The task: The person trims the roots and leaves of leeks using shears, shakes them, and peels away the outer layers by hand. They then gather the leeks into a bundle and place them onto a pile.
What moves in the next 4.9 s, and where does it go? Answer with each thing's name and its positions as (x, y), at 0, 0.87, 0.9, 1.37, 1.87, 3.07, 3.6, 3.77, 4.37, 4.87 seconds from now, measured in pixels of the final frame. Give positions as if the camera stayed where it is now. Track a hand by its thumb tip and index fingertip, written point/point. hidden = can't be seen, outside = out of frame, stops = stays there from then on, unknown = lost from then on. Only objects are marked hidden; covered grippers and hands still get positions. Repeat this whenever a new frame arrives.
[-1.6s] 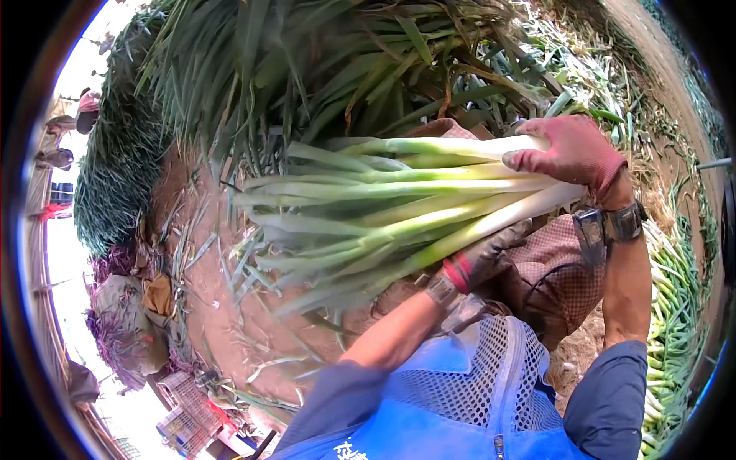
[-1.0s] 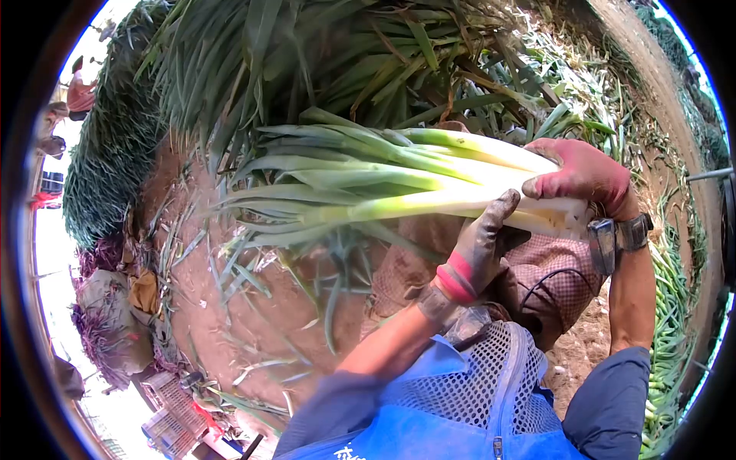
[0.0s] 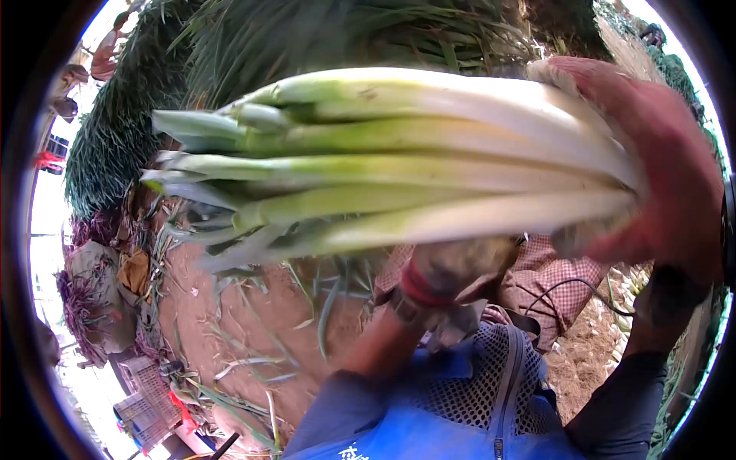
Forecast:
bundle of peeled leeks: (397, 167) (453, 185) (452, 190) (585, 160) (721, 258) hidden hidden hidden hidden hidden
metal nozzle tool with hose: hidden hidden hidden hidden hidden hidden hidden hidden (530, 255) (551, 248)
long loose leek leaf: hidden hidden hidden hidden hidden hidden (498, 207) (507, 208) (507, 198) (533, 195)
left hand: (483, 246)/(497, 211) (484, 236)/(507, 226) (485, 236)/(507, 226) (541, 197)/(536, 184) (712, 261)/(711, 258) (514, 269)/(505, 263) (479, 234)/(472, 223) (511, 245)/(502, 223) (517, 127)/(506, 96) (552, 180)/(552, 170)
right hand: (575, 218)/(546, 79) (517, 222)/(519, 196) (510, 219)/(508, 196) (623, 193)/(631, 174) (703, 274)/(712, 280) (630, 254)/(631, 250) (505, 264)/(507, 262) (506, 259)/(507, 257) (527, 250)/(524, 250) (552, 243)/(550, 240)

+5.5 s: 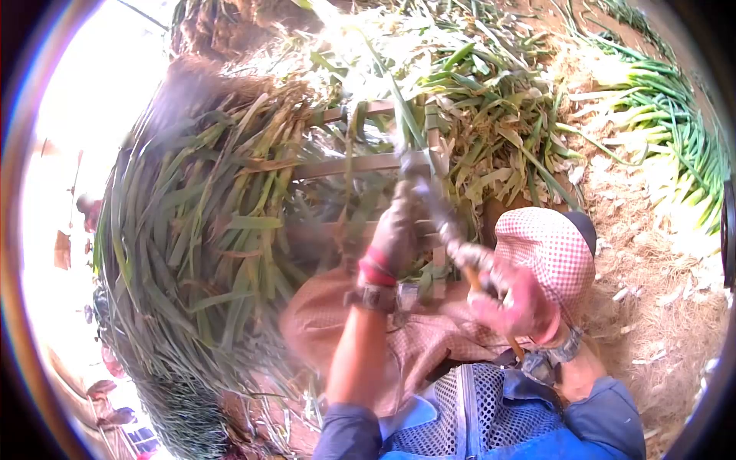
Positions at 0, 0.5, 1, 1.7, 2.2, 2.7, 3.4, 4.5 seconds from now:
metal nozzle tool with hose: (437, 209) (391, 273) (396, 303) (402, 280) (395, 288) (402, 307) (404, 284) (395, 306)
thick leek: hidden hidden hidden hidden hidden (262, 237) (342, 236) (360, 226)
thin leek: hidden hidden hidden hidden hidden hidden (305, 213) (320, 214)
left hand: (399, 185)/(426, 188) (421, 282)/(422, 263) (416, 325)/(409, 301) (286, 284)/(240, 275) (278, 289)/(241, 287) (260, 284)/(237, 280) (354, 311)/(337, 306) (365, 274)/(355, 272)
right hand: (475, 296)/(464, 244) (416, 331)/(423, 269) (421, 353)/(424, 294) (417, 319)/(423, 273) (415, 321)/(418, 280) (426, 336)/(423, 292) (424, 326)/(425, 275) (422, 334)/(413, 289)

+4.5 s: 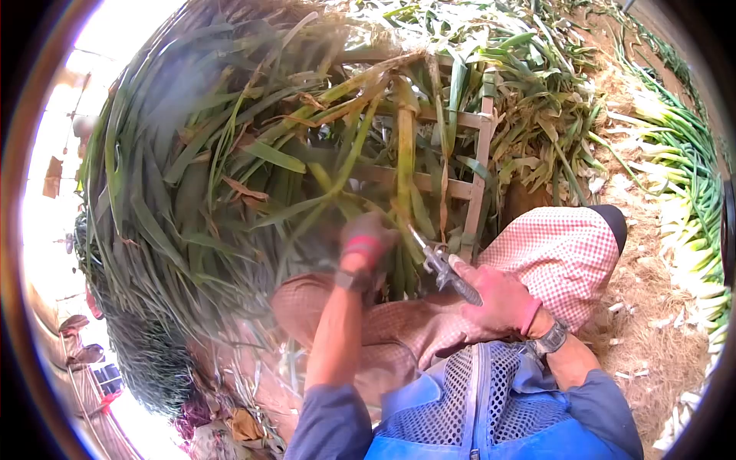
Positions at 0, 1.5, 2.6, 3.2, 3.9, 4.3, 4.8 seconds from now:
metal nozzle tool with hose: (439, 267) (425, 158) (456, 285) (443, 247) (433, 180) (420, 160) (412, 221)
thick leek: (405, 172) (396, 154) (407, 211) (412, 194) stops
thin leek: (354, 152) (354, 152) (354, 152) (354, 152) (354, 152) (367, 153) (377, 162)
leafy leek offcut: hidden hidden hidden (393, 201) (404, 64) (398, 63) (398, 63)
left hand: (403, 226)/(388, 222) (414, 214)/(392, 207) (408, 249)/(406, 243) (391, 216)/(389, 222) (338, 14)/(362, 15) (355, 195)/(345, 184) (371, 213)/(361, 202)
right hand: (465, 302)/(460, 251) (442, 194)/(442, 152) (482, 322)/(474, 276) (464, 287)/(459, 240) (448, 219)/(449, 176) (435, 202)/(435, 158) (429, 264)/(424, 211)

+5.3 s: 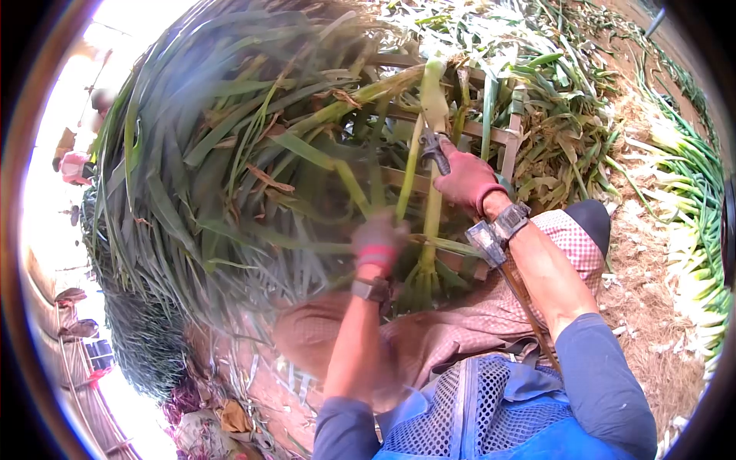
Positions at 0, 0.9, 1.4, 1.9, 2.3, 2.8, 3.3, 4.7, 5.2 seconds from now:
metal nozzle tool with hose: (432, 146) (466, 187) (447, 208) (431, 216) (393, 203) (432, 150) (436, 232) (436, 177) (431, 156)
thin leek: (411, 170) (449, 198) (451, 186) stops
long leek: (324, 115) (324, 115) (335, 110) (377, 142) (375, 141) (381, 139) (389, 154) (415, 180) (411, 173)
left hand: (404, 220)/(393, 211) (473, 285)/(458, 268) (317, 128)/(309, 111) (359, 188)/(351, 192) (340, 186)/(325, 174) (351, 186)/(330, 177) (384, 186)/(372, 201) (408, 218)/(414, 228) (402, 220)/(407, 227)
right hand: (444, 179)/(447, 142) (474, 226)/(480, 180) (461, 250)/(465, 197) (449, 260)/(447, 206) (398, 248)/(405, 196) (430, 184)/(443, 149) (450, 280)/(453, 218) (449, 214)/(451, 172) (441, 190)/(442, 153)

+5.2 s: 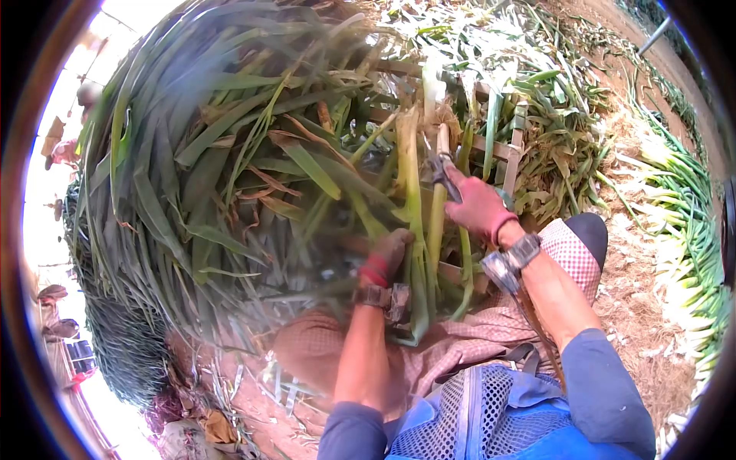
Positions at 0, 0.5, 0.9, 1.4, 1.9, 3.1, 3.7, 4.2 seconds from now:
metal nozzle tool with hose: (440, 169) (438, 152) (454, 220) (469, 211) (423, 228) (412, 205) (431, 250) (388, 214)
long leek: (412, 184) (417, 184) (434, 198) (482, 188) (479, 182) stops
small thin leek: (368, 143) (368, 143) (368, 143) (368, 143) (368, 155) (382, 188) (446, 214) (446, 214)
thick leek: (365, 214) (365, 214) (365, 214) (365, 214) (365, 214) (365, 214) (365, 214) (352, 187)
left hand: (404, 233)/(409, 240) (410, 231)/(418, 238) (435, 239)/(435, 244) (470, 266)/(454, 264) (356, 198)/(346, 189) (397, 236)/(385, 226) (405, 249)/(403, 244) (382, 218)/(368, 213)
right hand: (450, 205)/(450, 167) (449, 178)/(450, 140) (468, 257)/(468, 209) (477, 252)/(480, 202) (444, 277)/(437, 225) (428, 235)/(423, 189) (461, 287)/(444, 239) (414, 240)/(394, 196)

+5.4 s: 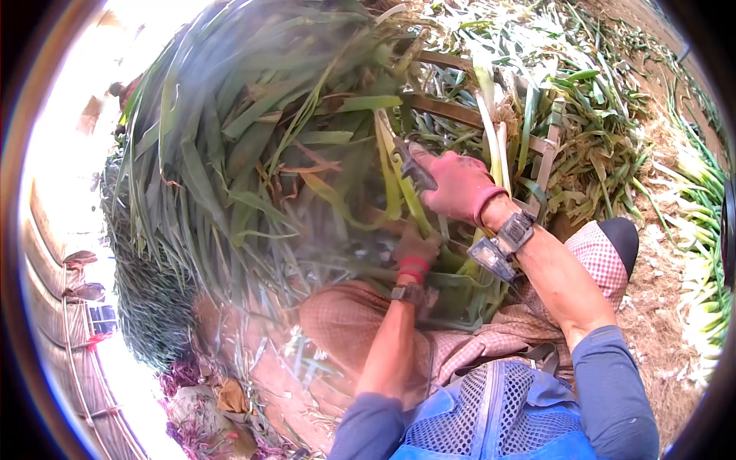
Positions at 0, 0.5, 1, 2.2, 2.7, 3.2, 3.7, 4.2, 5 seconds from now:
metal nozzle tool with hose: (408, 162) (468, 186) (469, 154) (472, 187) (460, 195) (447, 182) (436, 107) (446, 131) (464, 180)
thick leek: (406, 187) (440, 183) (452, 184) (491, 164) stops
leafy leek: hidden hidden hidden (421, 128) (419, 126) (417, 132) (418, 130) (421, 132) (430, 160)
left hand: (438, 226)/(422, 215) (459, 248)/(439, 232) (463, 253)/(438, 229) (418, 246)/(411, 236) (425, 197)/(412, 185) (424, 172)/(410, 159) (431, 174)/(412, 154) (440, 182)/(414, 168) (441, 210)/(423, 205)
right hand: (431, 194)/(420, 149) (479, 220)/(479, 175) (484, 188)/(482, 148) (483, 226)/(484, 178) (474, 230)/(473, 182) (460, 210)/(457, 169) (443, 127)/(443, 99) (456, 155)/(456, 125) (472, 210)/(472, 169)

